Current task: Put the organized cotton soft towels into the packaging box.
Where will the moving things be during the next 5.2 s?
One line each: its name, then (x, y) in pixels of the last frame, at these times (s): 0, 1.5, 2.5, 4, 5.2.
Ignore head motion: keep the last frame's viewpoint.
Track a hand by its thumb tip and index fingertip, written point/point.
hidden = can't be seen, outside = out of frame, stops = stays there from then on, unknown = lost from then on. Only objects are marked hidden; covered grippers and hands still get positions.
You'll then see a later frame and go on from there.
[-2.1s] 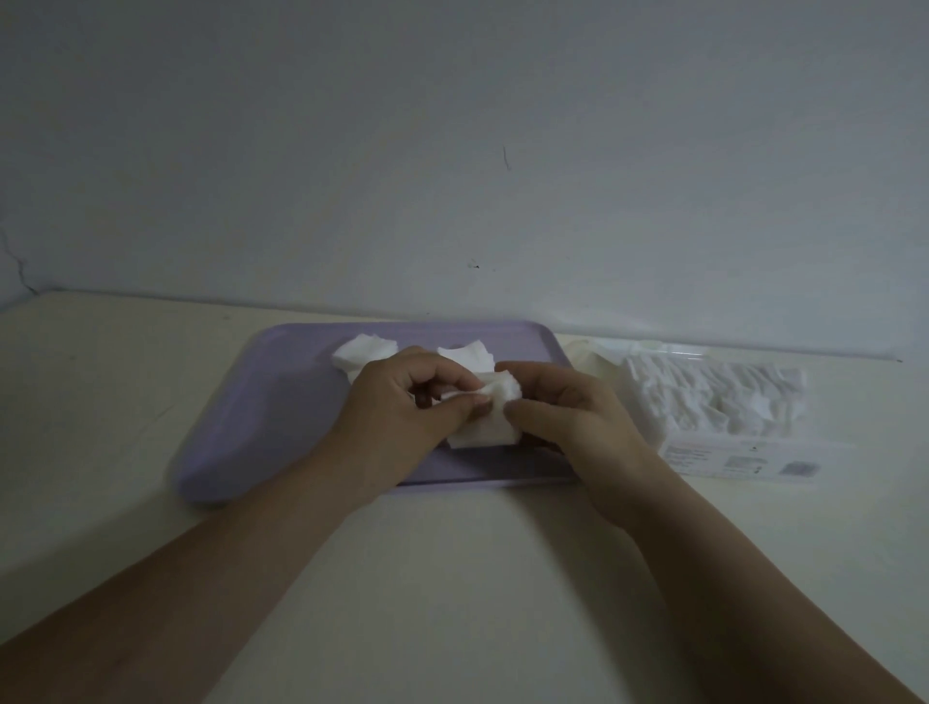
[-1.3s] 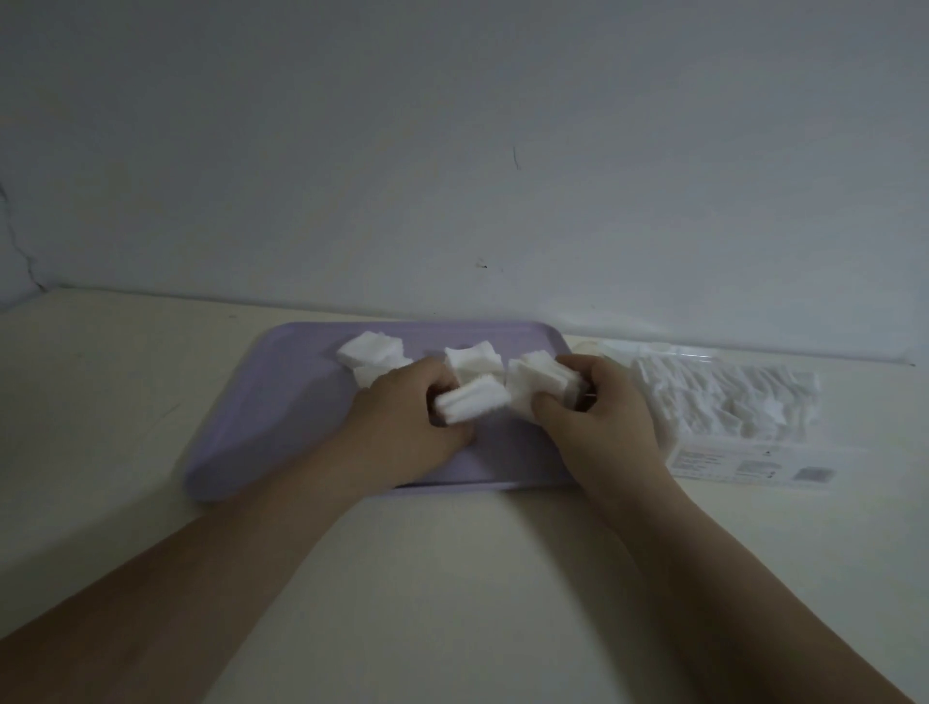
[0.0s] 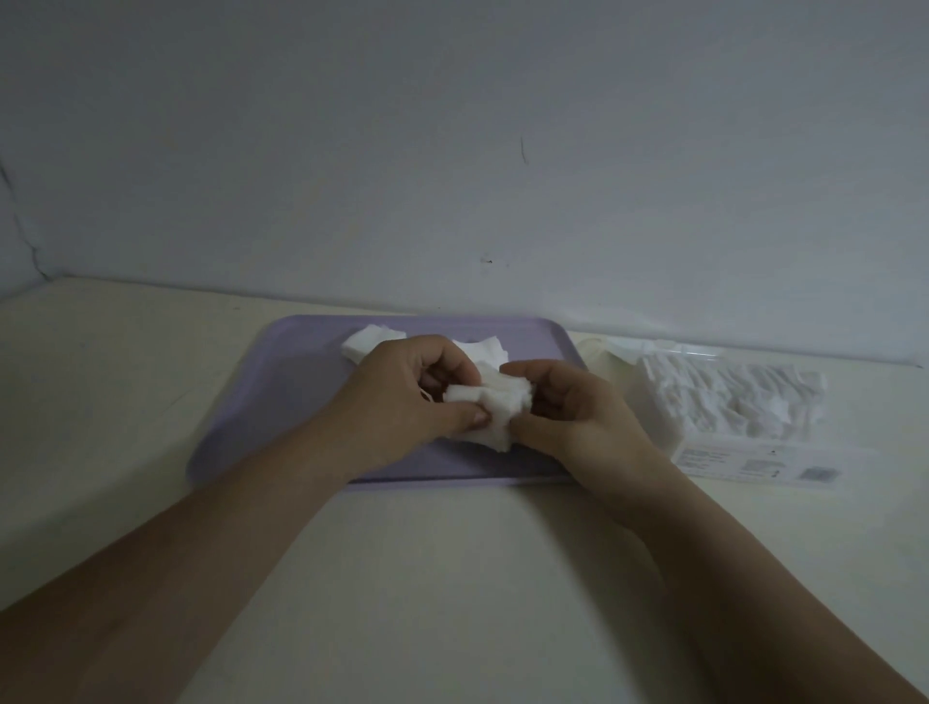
thick stack of white cotton towels: (496, 402) (516, 393) (500, 398) stops
small stack of white cotton towels: hidden (444, 424) (485, 417) hidden hidden
small stack of white cotton towels: hidden (463, 380) hidden (483, 405) (489, 412)
left hand: (482, 420)/(472, 387) (451, 438)/(439, 388) (493, 420)/(466, 400) (481, 411)/(481, 409) (481, 414)/(476, 403)
right hand: (512, 430)/(509, 384) (509, 408)/(525, 360) (507, 418)/(505, 364) (519, 414)/(531, 359) (515, 420)/(522, 360)

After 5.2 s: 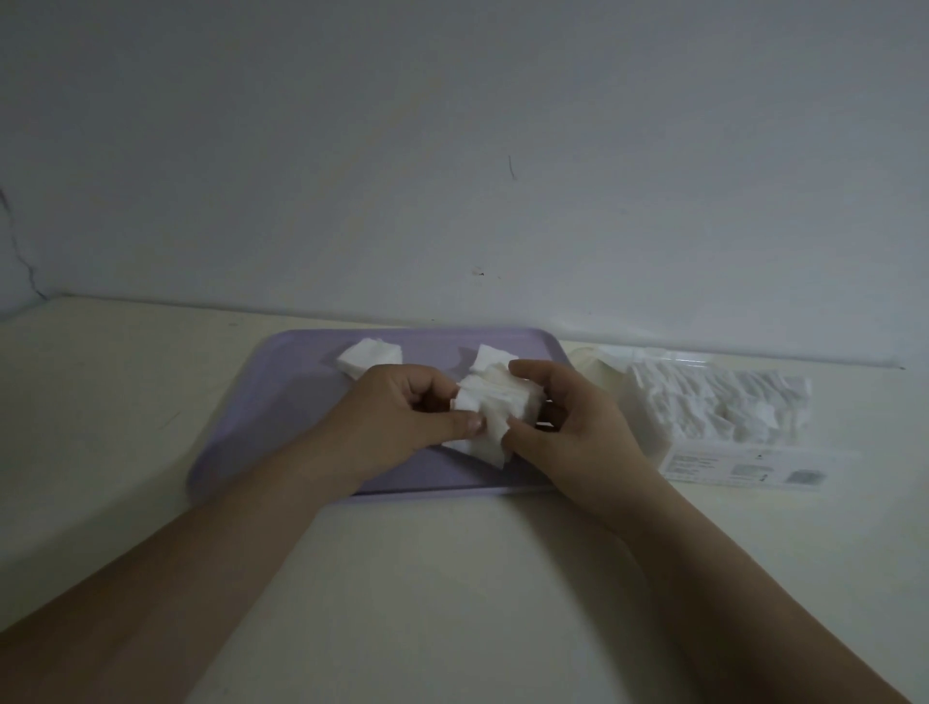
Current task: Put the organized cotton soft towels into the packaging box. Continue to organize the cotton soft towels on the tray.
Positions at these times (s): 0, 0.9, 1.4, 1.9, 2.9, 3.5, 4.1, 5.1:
thick stack of white cotton towels: (498, 409) (496, 415) (503, 385) (808, 358) (784, 385) hidden hidden hidden
small stack of white cotton towels: (370, 357) (370, 357) (370, 357) (370, 357) (370, 357) (370, 357) (370, 357) (396, 389)
small stack of white cotton towels: (492, 359) (492, 359) (492, 359) (492, 359) (492, 359) (492, 359) hidden (470, 414)
left hand: (475, 425)/(469, 414) (487, 460)/(480, 409) (489, 417)/(486, 378) (743, 359)/(748, 351) (764, 437)/(740, 446) (752, 438)/(745, 430) (602, 388)/(616, 388) (412, 404)/(386, 390)
right hand: (508, 430)/(514, 371) (522, 467)/(497, 377) (516, 437)/(513, 344) (826, 366)/(805, 359) (769, 409)/(806, 396) (780, 420)/(814, 424) (622, 325)/(619, 354) (466, 420)/(477, 404)

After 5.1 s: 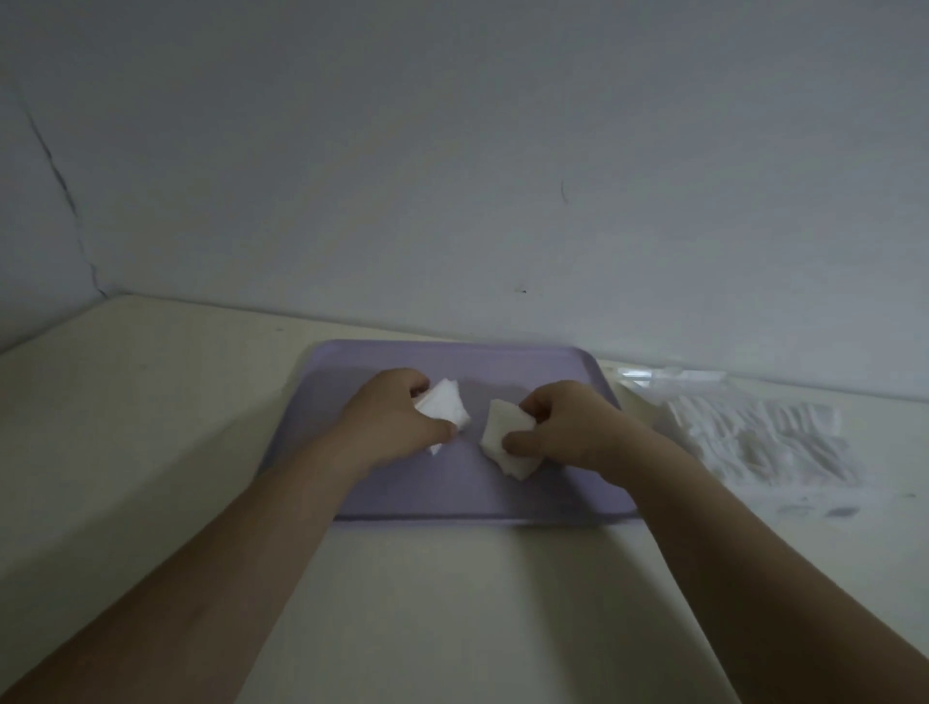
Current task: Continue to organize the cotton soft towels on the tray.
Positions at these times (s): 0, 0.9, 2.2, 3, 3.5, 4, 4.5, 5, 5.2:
small stack of white cotton towels: (441, 411) (466, 388) (483, 390) (452, 384) (472, 388) (503, 410) (493, 402) (504, 409) (505, 402)
small stack of white cotton towels: (511, 437) (542, 376) (529, 398) (551, 390) (503, 415) (510, 413) (521, 403) (507, 412) (507, 404)
left hand: (458, 429)/(430, 409) (466, 394)/(467, 377) (475, 397)/(467, 381) (463, 391)/(451, 369) (478, 404)/(483, 381) (488, 400)/(502, 395) (475, 401)/(493, 389) (491, 391)/(505, 389) (489, 408)/(505, 385)
right hand: (509, 446)/(519, 429) (566, 377)/(562, 382) (539, 391)/(528, 393) (569, 380)/(563, 380) (521, 405)/(507, 392) (515, 403)/(535, 403) (533, 393)/(539, 397) (516, 397)/(542, 413) (508, 399)/(527, 383)

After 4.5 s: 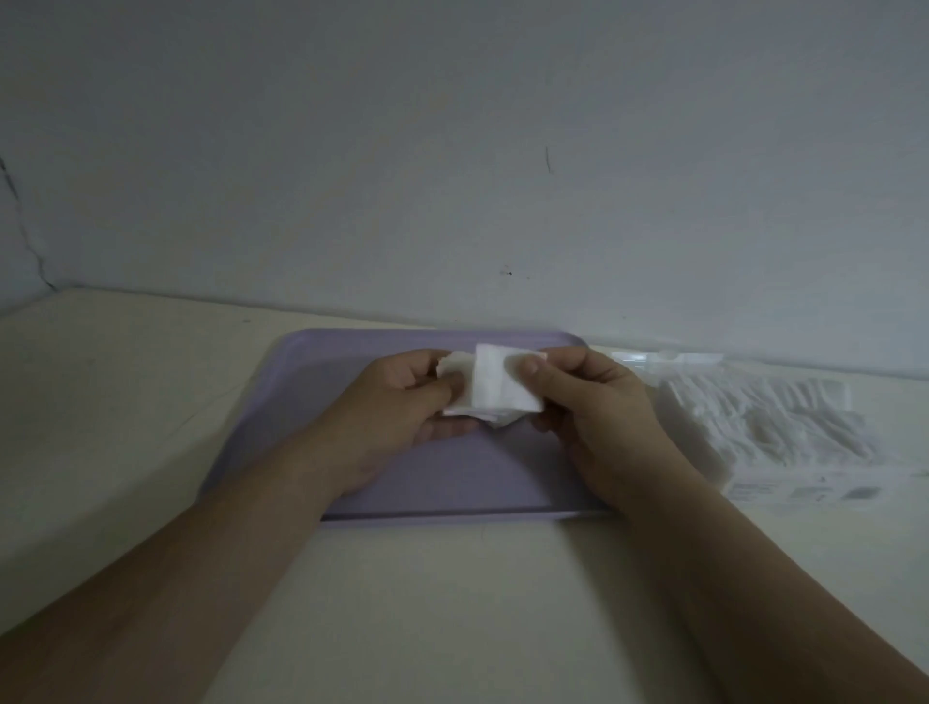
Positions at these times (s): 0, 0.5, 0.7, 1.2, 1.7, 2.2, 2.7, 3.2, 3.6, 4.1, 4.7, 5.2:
small stack of white cotton towels: (476, 383) (488, 390) (489, 384) (533, 360) (530, 362) (511, 373) (510, 390) (510, 374) (522, 368) (511, 366) (493, 384) (535, 372)
small stack of white cotton towels: (507, 379) (491, 392) (491, 384) (533, 360) (530, 362) (511, 373) (510, 390) (510, 374) (522, 368) (511, 366) (493, 384) (535, 372)
thin white cotton towels: (501, 420) (498, 412) (498, 410) (496, 405) (457, 434) (448, 459) (449, 466) (471, 402) (453, 414) (492, 393) (455, 431) (462, 431)
left hand: (457, 385)/(476, 372) (474, 371)/(489, 370) (472, 391)/(489, 366) (472, 399)/(466, 371) (464, 437)/(455, 424) (457, 455)/(453, 445) (457, 454)/(458, 446) (477, 394)/(471, 381) (464, 405)/(454, 394) (487, 386)/(478, 374) (494, 394)/(457, 385) (470, 425)/(440, 422)
right hand: (520, 370)/(527, 375) (501, 377)/(531, 394) (493, 380)/(513, 363) (536, 350)/(536, 357) (535, 354)/(536, 363) (507, 388)/(518, 374) (498, 405)/(510, 381) (502, 393)/(509, 380) (521, 376)/(529, 369) (506, 385)/(510, 369) (482, 393)/(484, 388) (537, 367)/(543, 365)

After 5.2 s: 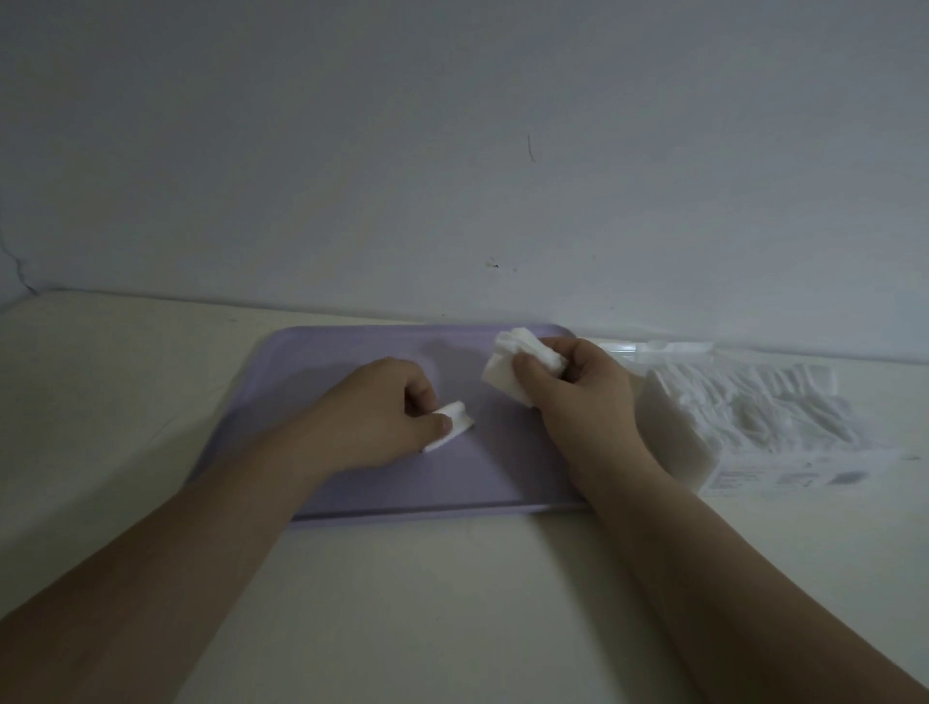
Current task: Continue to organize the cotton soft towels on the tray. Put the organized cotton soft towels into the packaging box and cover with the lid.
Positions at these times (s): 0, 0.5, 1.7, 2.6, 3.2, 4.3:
small stack of white cotton towels: (521, 364) (482, 381) (521, 335) outside (860, 400) hidden
small stack of white cotton towels: (521, 364) (482, 381) (521, 335) outside (860, 400) hidden
thin white cotton towels: (449, 425) (463, 403) hidden hidden hidden hidden
clear box lid with pastel label: (659, 351) (659, 351) (659, 351) (659, 351) (659, 351) (683, 353)
left hand: (456, 419)/(426, 417) (464, 411)/(452, 384) (500, 339)/(510, 339) (880, 454)/(915, 442) (838, 454)/(850, 450) (667, 362)/(624, 348)
right hand: (524, 360)/(530, 357) (481, 392)/(474, 371) (518, 331)/(504, 337) outside (855, 415)/(892, 436) (820, 380)/(816, 340)

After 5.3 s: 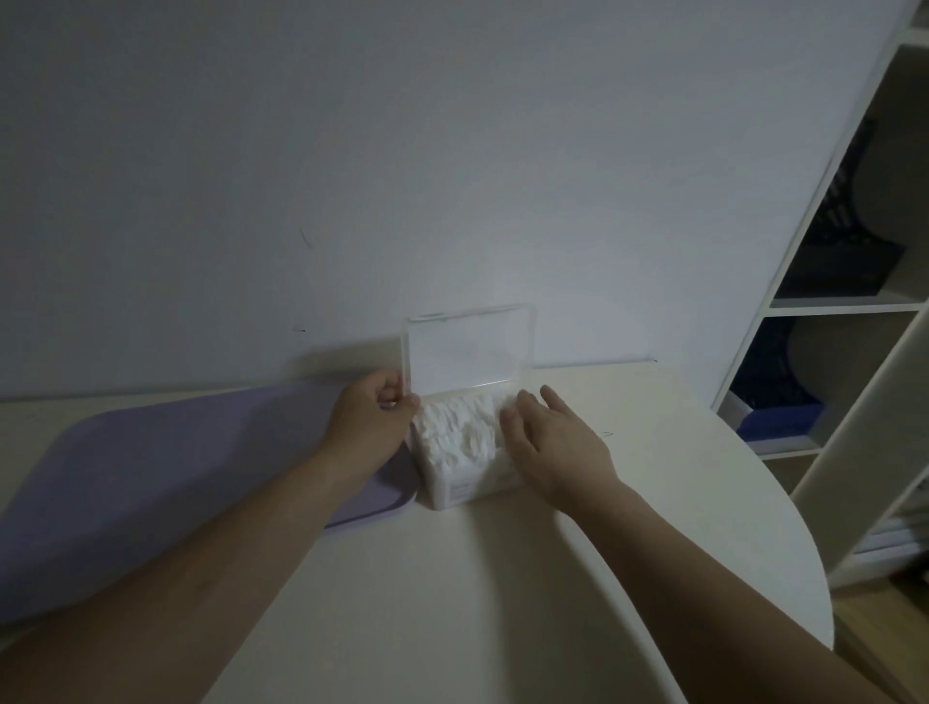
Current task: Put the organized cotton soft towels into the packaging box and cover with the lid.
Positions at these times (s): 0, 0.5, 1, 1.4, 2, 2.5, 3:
clear plastic cotton towel box: (473, 446) (492, 451) (481, 447) (444, 449) (442, 448) (441, 440) (441, 440)
clear box lid with pastel label: (467, 350) (500, 402) (478, 405) (442, 410) stops
left hand: (414, 400)/(417, 392) (414, 440)/(410, 406) (418, 473)/(425, 434) (390, 432)/(387, 418) (396, 467)/(393, 426) (390, 474)/(381, 431) (386, 522)/(376, 478)
right hand: (514, 410)/(521, 436) (567, 427)/(564, 407) (541, 406)/(540, 392) (508, 407)/(504, 395) (502, 416)/(512, 390) (478, 434)/(482, 408) (439, 458)/(444, 422)

